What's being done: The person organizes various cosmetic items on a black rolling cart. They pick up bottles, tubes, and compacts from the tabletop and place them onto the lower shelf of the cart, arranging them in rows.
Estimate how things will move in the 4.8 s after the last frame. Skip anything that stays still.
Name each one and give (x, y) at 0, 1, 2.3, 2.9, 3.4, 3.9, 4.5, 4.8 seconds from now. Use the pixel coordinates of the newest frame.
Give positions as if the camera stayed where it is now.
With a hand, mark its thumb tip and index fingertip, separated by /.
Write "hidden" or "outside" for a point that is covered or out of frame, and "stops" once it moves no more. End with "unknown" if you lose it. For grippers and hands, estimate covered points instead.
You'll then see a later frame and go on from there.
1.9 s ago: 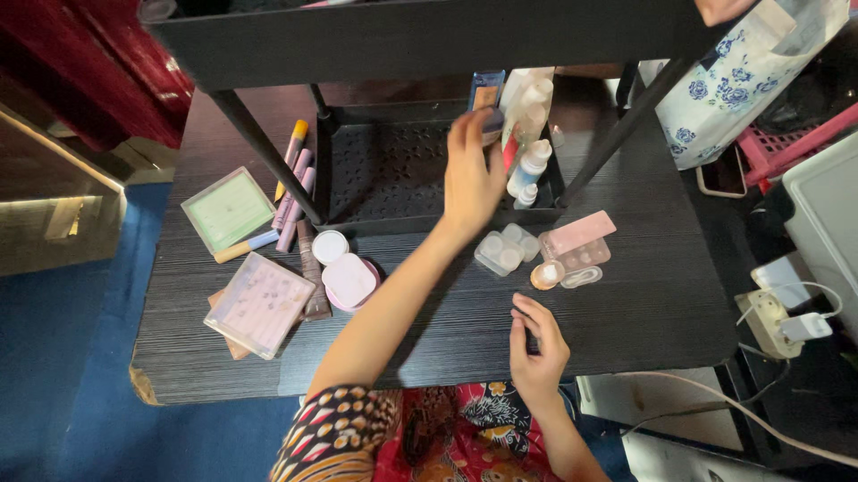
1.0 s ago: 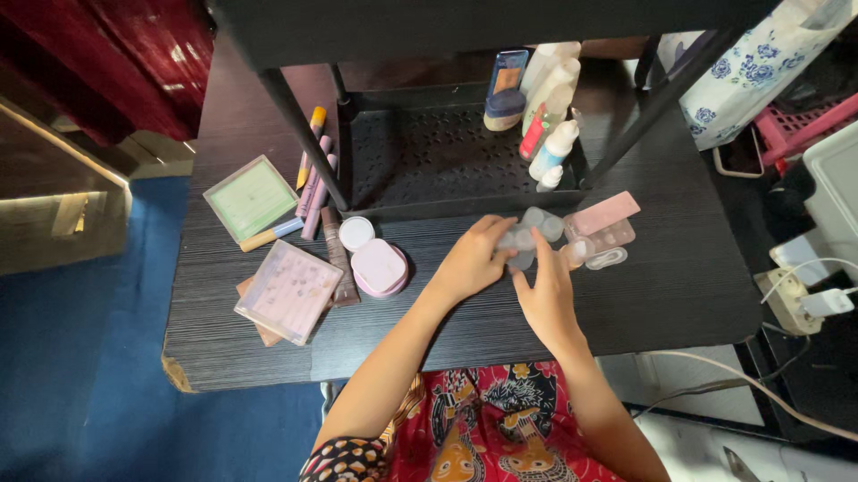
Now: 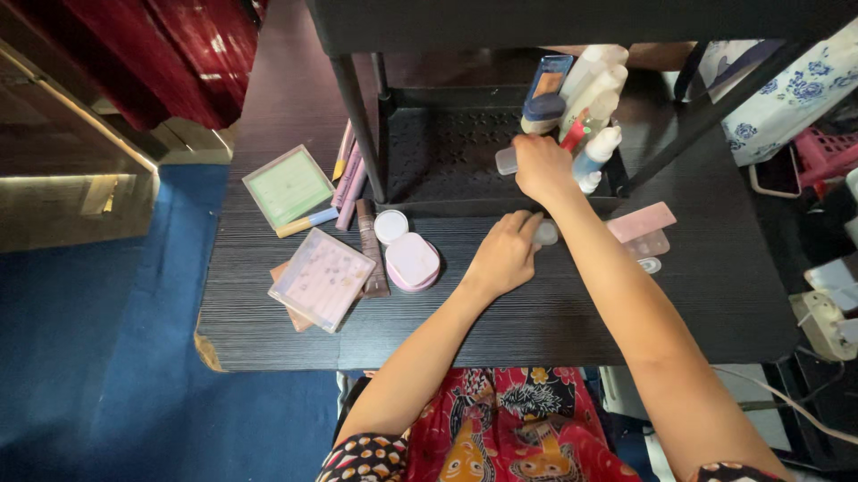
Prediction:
clear contact lens case: (511, 159) (529, 147) (540, 139) stops
clear contact lens case: (542, 233) hidden (544, 232) (544, 223) (552, 217) (555, 205) (523, 143) (533, 140)
left hand: (535, 248)/(541, 215) (533, 244)/(535, 225) (537, 246)/(541, 215) (539, 240)/(545, 215) (544, 239)/(545, 198) (543, 226)/(547, 186) (511, 210)/(514, 194) (501, 206)/(507, 192)
right hand: (528, 163)/(521, 153) (490, 159)/(504, 165) (500, 157)/(504, 155) (501, 232)/(498, 212) (590, 229)/(590, 209) (556, 225)/(568, 200) (507, 159)/(529, 132) (517, 149)/(530, 135)

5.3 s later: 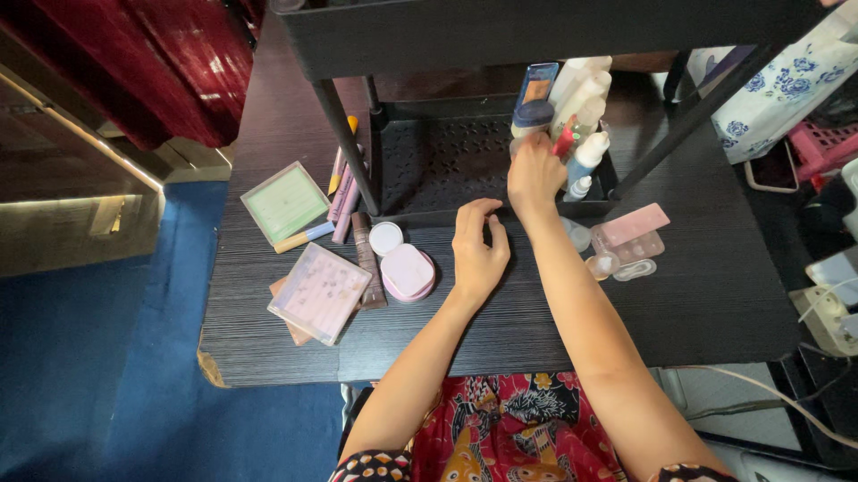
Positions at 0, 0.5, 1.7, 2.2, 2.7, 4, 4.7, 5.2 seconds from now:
clear contact lens case: (529, 147) (529, 147) (532, 146) (533, 149) (483, 133) (493, 121) (497, 120) (502, 120)
clear contact lens case: (527, 143) (531, 144) (534, 137) (535, 141) (484, 124) (494, 111) (498, 112) (503, 112)
left hand: (494, 219)/(497, 203) (496, 221)/(501, 207) (522, 152)/(516, 139) (528, 163)/(514, 144) (481, 147)/(466, 133) (490, 132)/(473, 124) (490, 125)/(482, 96) (491, 126)/(496, 106)
right hand: (516, 157)/(531, 144) (521, 186)/(522, 180) (537, 244)/(542, 230) stops

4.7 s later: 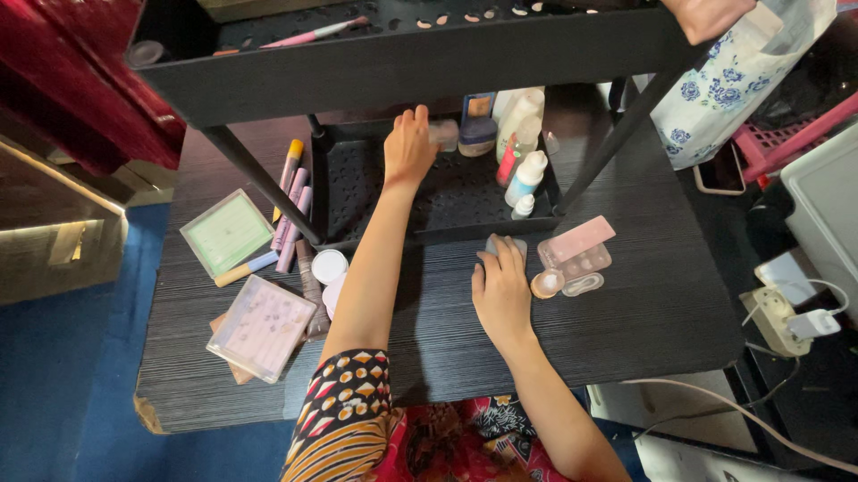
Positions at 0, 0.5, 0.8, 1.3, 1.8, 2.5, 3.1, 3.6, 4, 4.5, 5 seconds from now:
left hand: (437, 146)/(425, 118) (437, 147)/(439, 127) (439, 142)/(449, 124) (440, 139)/(439, 138) (437, 144)/(435, 129) (469, 150)/(460, 130) (471, 147)/(463, 130) (473, 148)/(463, 130) (481, 148)/(475, 123) (490, 154)/(480, 119) (492, 154)/(480, 135)

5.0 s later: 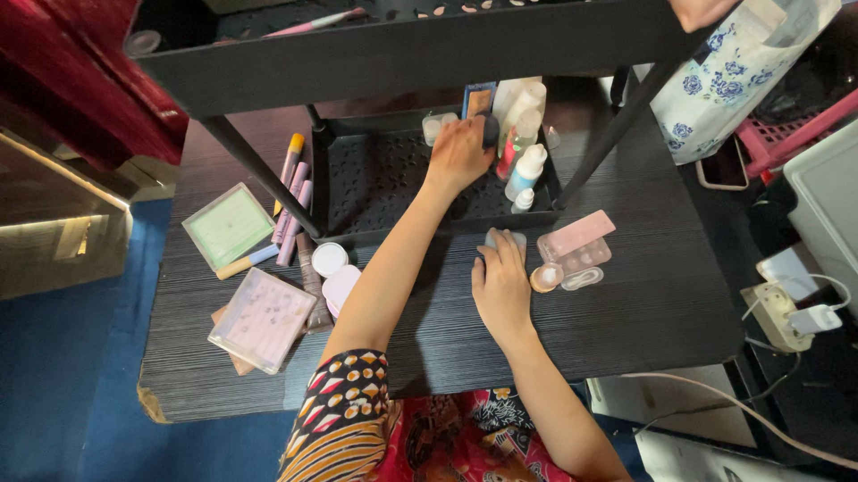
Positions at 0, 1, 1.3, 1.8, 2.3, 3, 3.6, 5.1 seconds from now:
clear contact lens case: (507, 241) (507, 241) (507, 241) (507, 241) (507, 241) (489, 248) (479, 249) (444, 112)
left hand: (493, 148)/(481, 130) (429, 135)/(430, 126) (420, 129)/(420, 122) (419, 130)/(419, 119) (423, 138)/(422, 141) (459, 162)/(450, 168) (473, 236)/(466, 239) (431, 100)/(414, 110)
right hand: (479, 261)/(482, 250) (475, 262)/(478, 250) (476, 261)/(479, 249) (475, 263)/(478, 251) (475, 264)/(478, 252) (477, 263)/(486, 247) (475, 258)/(487, 230) (471, 257)/(470, 238)

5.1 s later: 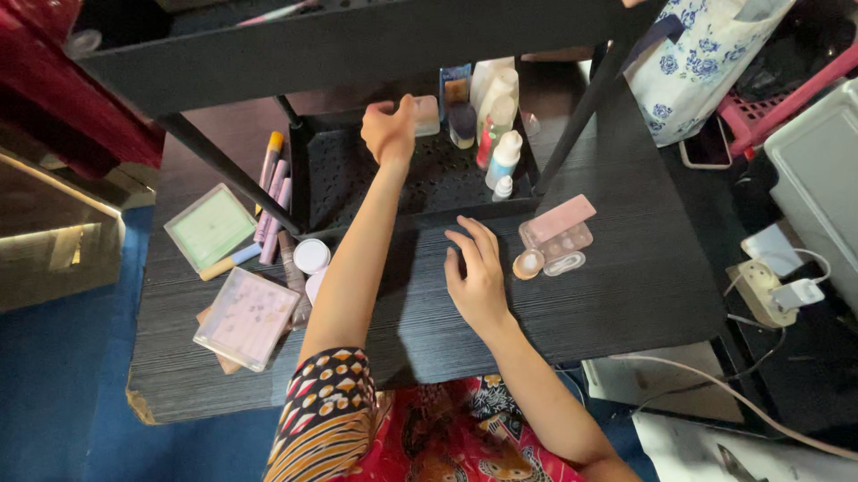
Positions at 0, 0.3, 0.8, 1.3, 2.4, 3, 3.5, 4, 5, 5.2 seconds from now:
brown cosmetic tube: (294, 274) (294, 274) (294, 274) (294, 274) (294, 274) (294, 274) (303, 280) (299, 279) (381, 188) (369, 179)
left hand: (408, 97)/(393, 107) (469, 149)/(466, 149) (525, 278)/(503, 230) (463, 349)/(458, 295) (448, 450)/(455, 412) (269, 241)/(243, 232) (289, 262)/(286, 258) (302, 262)/(277, 240) (391, 197)/(395, 186) (406, 175)/(390, 177)
right hand: (451, 252)/(449, 233) (460, 266)/(461, 268) (611, 254)/(603, 246) (469, 338)/(458, 273) (432, 388)/(406, 386) (472, 321)/(460, 319) (486, 308)/(468, 315) stops

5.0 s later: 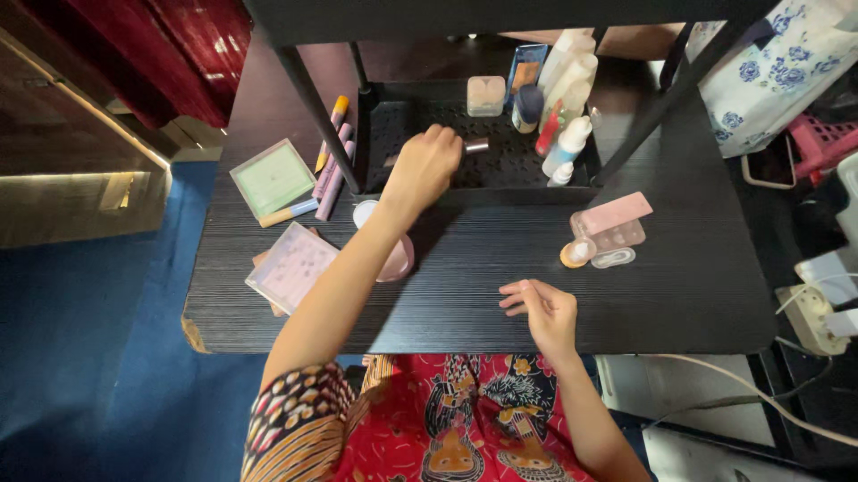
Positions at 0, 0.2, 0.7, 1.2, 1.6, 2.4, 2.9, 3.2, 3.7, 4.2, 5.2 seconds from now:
brown cosmetic tube: (440, 153) (423, 147) (422, 135) (423, 105) stops
makeup pen with yellow cap: (330, 133) (330, 133) (330, 133) (330, 133) (330, 133) (330, 133) (330, 133) (331, 127) (313, 112) (317, 185) (433, 148)
left hand: (447, 165)/(452, 153) (459, 148)/(443, 147) (437, 130)/(436, 132) (434, 105)/(436, 107) (442, 96)/(441, 96) (329, 189)/(335, 216) (310, 175)/(316, 194) (318, 121)/(307, 123) (321, 100)/(307, 122) (347, 190)/(330, 180) (427, 150)/(432, 147)

